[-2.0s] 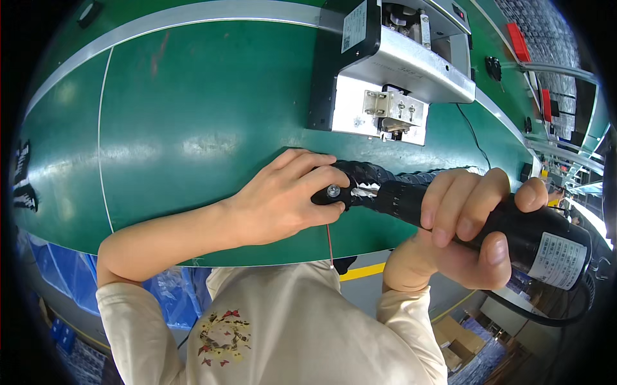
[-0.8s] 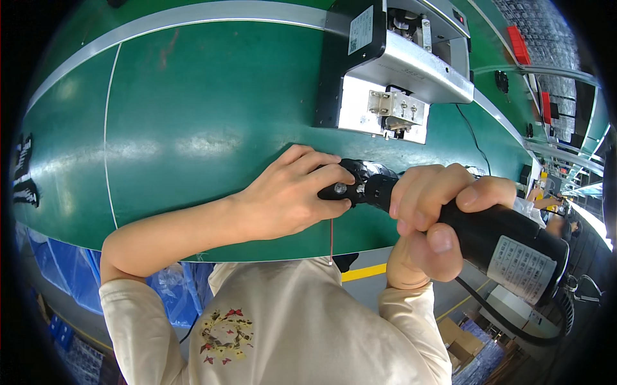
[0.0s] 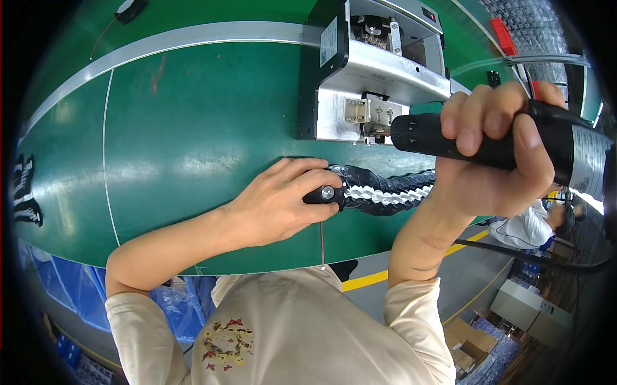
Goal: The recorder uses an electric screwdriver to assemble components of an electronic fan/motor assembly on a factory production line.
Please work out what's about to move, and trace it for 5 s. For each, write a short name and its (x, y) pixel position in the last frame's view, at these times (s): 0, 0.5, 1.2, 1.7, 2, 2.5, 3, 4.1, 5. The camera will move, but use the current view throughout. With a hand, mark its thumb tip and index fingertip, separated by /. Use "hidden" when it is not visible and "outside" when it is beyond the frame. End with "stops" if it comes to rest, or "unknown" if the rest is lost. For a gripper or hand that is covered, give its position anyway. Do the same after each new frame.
black electric screwdriver: (506, 142) (473, 214) (429, 262) (467, 254) (503, 258) (505, 239) (496, 234) (503, 226) (501, 198)
black motor assembly with red wire: (322, 191) (323, 192) (324, 193) (324, 192) (211, 208) outside outside stops
black motor assembly with red wire: hidden hidden hidden hidden outside outside outside (317, 191) (332, 191)
left hand: (315, 216)/(329, 210) (317, 217)/(332, 210) (317, 220)/(332, 212) (311, 220)/(333, 209) (196, 223)/(230, 191) (146, 20)/outside outside (301, 206)/(325, 202) (330, 214)/(341, 208)
right hand: (531, 137)/(542, 71) (491, 242)/(523, 184) (402, 279)/(447, 247) (469, 290)/(529, 215) (498, 292)/(563, 220) (498, 267)/(553, 207) (491, 255)/(528, 202) (510, 267)/(538, 185) (511, 238)/(528, 161)

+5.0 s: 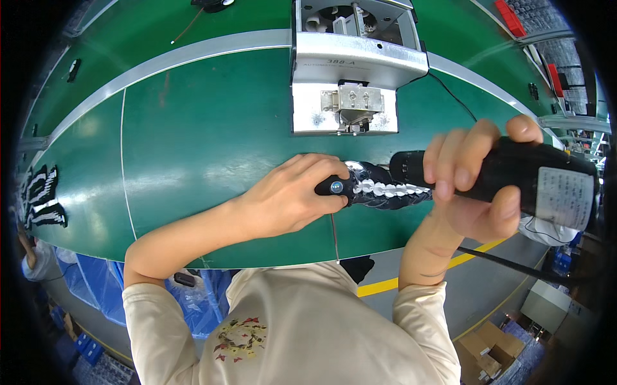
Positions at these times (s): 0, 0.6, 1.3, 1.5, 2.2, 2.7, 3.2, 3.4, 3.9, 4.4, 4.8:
black electric screwdriver: (496, 175) (472, 84) (446, 184) (438, 196) (490, 128) (466, 197) (420, 254) (412, 257) (489, 259) (540, 224) (521, 251)
black motor assembly with red wire: (332, 186) (329, 189) (330, 189) (330, 190) (326, 187) (329, 187) (327, 188) (327, 188) (328, 192) (197, 14) (197, 14)
left hand: (331, 210)/(342, 203) (327, 213)/(339, 207) (326, 215)/(341, 206) (327, 215)/(342, 207) (323, 211)/(339, 204) (324, 211)/(339, 205) (329, 214)/(337, 208) (324, 218)/(338, 208) (318, 220)/(340, 205) (204, 82)/(211, 39) (405, 279)/(407, 241)
right hand: (515, 227)/(525, 124) (544, 74)/outside (452, 215)/(457, 128) (416, 222)/(442, 148) (548, 149)/(538, 46) (488, 240)/(511, 138) (390, 280)/(439, 222) (370, 280)/(417, 236) (499, 299)/(556, 198) (541, 259)/(587, 174) (508, 300)/(548, 260)

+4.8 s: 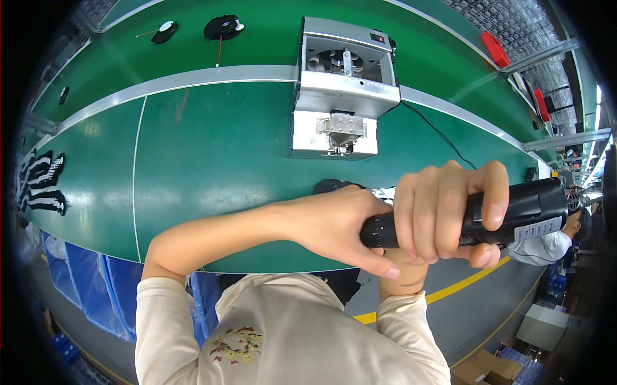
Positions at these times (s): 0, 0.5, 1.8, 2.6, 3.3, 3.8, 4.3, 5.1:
black electric screwdriver: (472, 218) (466, 224) (475, 194) (475, 199) (476, 200) (462, 185) (441, 127) (406, 167)
black motor assembly with red wire: (165, 32) (165, 32) (217, 123) (325, 195) (335, 194) (317, 199) (317, 198) (307, 198)
left hand: (384, 274)/(384, 243) (391, 252)/(383, 237) (204, 108)/(206, 109) (312, 220)/(329, 215) (325, 223)/(339, 214) (314, 223)/(325, 218) (313, 227)/(319, 218) (311, 224)/(319, 217)
right hand: (475, 267)/(496, 215) (446, 261)/(468, 220) (458, 226)/(480, 177) (454, 238)/(477, 182) (451, 241)/(474, 185) (460, 227)/(485, 153) (468, 129)/(468, 44) (429, 195)/(435, 121)

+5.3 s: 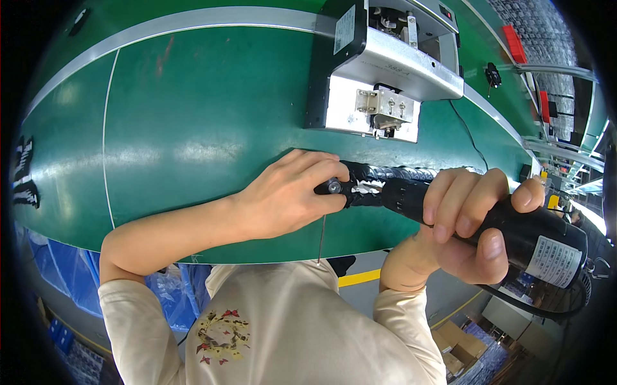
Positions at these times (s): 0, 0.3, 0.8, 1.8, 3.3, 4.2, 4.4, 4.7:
black electric screwdriver: (487, 219) (479, 213) (473, 217) (479, 214) (533, 198) (473, 245) (465, 240) (451, 263)
right hand: (487, 254)/(528, 192) (477, 242)/(514, 180) (470, 240)/(509, 174) (469, 231)/(504, 165) (542, 204)/(579, 146) (465, 262)/(519, 211) (451, 258)/(501, 206) (409, 268)/(460, 240)

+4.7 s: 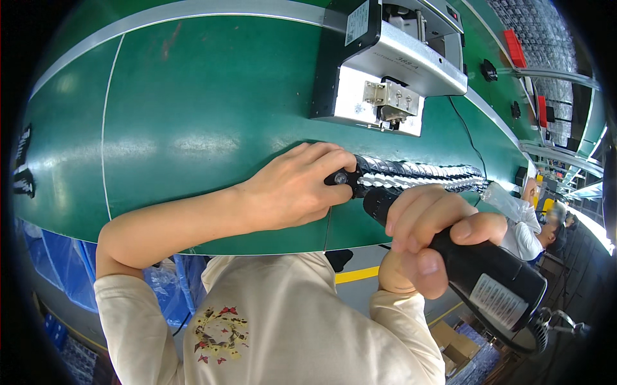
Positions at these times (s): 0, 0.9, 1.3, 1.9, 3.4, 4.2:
black electric screwdriver: (458, 250) (514, 228) (516, 200) (526, 205) (509, 227) (514, 221)
black motor assembly with red wire: (338, 177) (327, 174) (280, 150) (189, 16) outside outside
left hand: (323, 203)/(339, 193) (323, 201)/(343, 181) (268, 154)/(293, 127) (192, 29)/outside unknown
right hand: (417, 256)/(467, 228) (538, 273)/(554, 193) (553, 245)/(546, 147) (558, 237)/(563, 170) (531, 233)/(516, 226) (537, 259)/(529, 206)

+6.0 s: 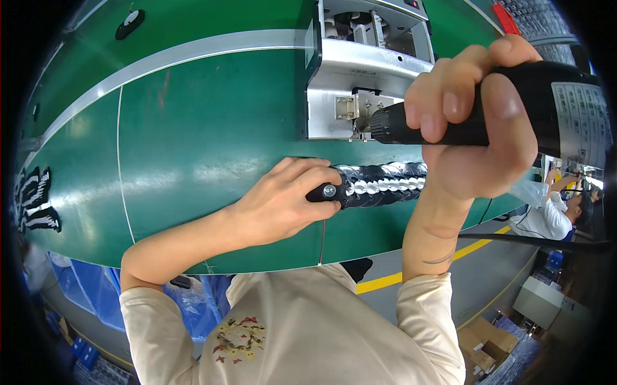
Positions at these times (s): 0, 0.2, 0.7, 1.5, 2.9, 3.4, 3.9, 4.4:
black electric screwdriver: (492, 116) (486, 157) (435, 195) (505, 155) (431, 248) (512, 219) (516, 206) (510, 205)
black motor assembly with red wire: (325, 190) (323, 190) (319, 190) (323, 191) (323, 192) (309, 208) (138, 14) (138, 14)
black motor assembly with red wire: (129, 24) (129, 24) (129, 24) (129, 24) (129, 24) (129, 24) (129, 24) outside
left hand: (324, 213)/(330, 209) (322, 215)/(333, 209) (322, 215)/(332, 208) (322, 212)/(334, 208) (317, 218)/(334, 210) (284, 222)/(305, 210) (188, 29)/outside outside/(220, 7)
right hand: (527, 106)/(505, 24) (520, 181)/(516, 85) (431, 221)/(447, 144) (531, 161)/(550, 81) (387, 265)/(427, 210) (523, 239)/(547, 175) (506, 216)/(524, 160) (497, 215)/(514, 169)

